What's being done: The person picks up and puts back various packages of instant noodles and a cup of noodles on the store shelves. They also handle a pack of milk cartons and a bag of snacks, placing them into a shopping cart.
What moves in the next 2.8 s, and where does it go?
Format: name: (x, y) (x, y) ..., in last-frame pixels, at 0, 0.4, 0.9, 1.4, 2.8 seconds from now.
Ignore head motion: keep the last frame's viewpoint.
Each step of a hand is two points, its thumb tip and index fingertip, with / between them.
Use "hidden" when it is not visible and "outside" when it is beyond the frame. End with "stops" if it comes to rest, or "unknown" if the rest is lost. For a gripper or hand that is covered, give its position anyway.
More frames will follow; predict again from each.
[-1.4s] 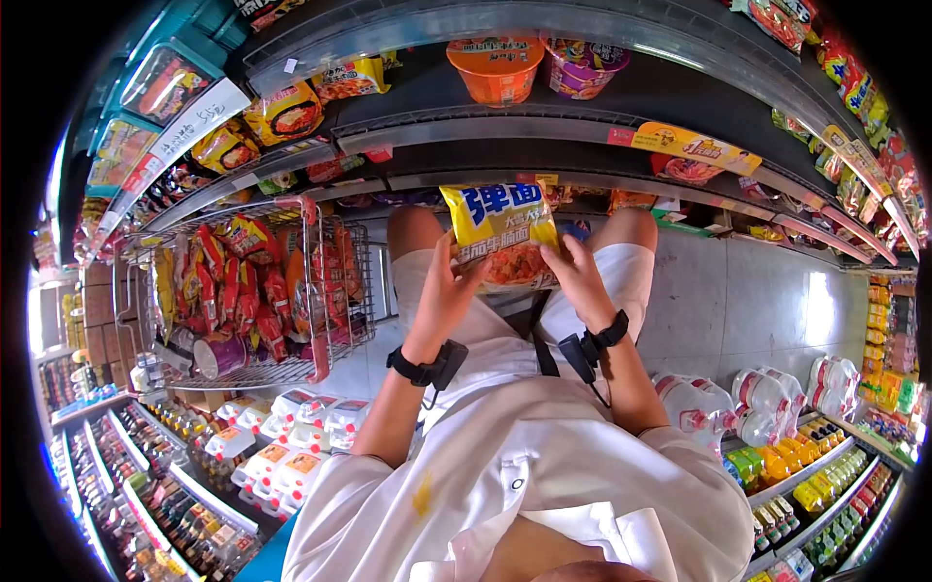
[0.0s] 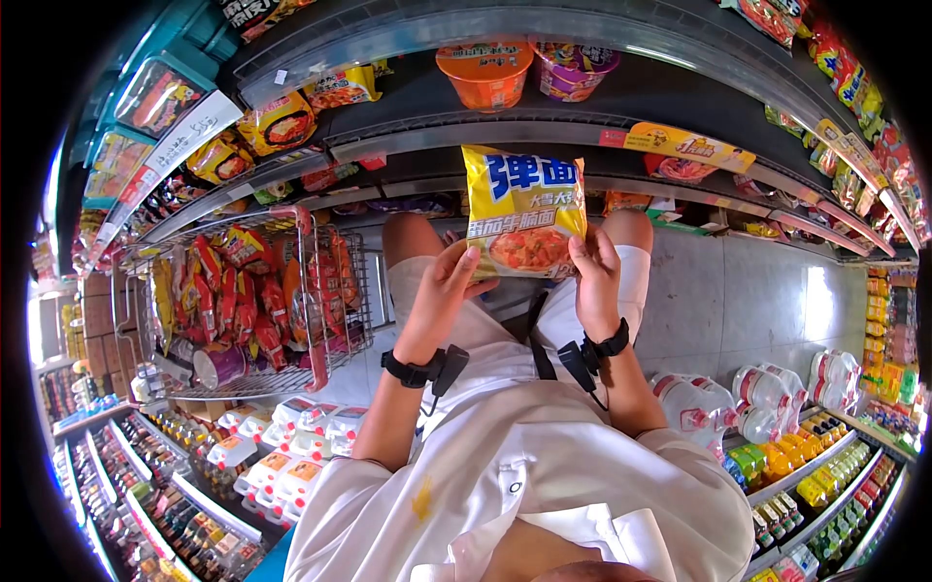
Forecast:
left hand: (470, 247)/(491, 244) (480, 255)/(492, 238) (485, 264)/(498, 238) (461, 243)/(478, 226) (438, 236)/(451, 238)
right hand: (576, 236)/(571, 228) (582, 232)/(573, 219) (582, 231)/(571, 221) (577, 231)/(574, 218) (559, 247)/(566, 219)

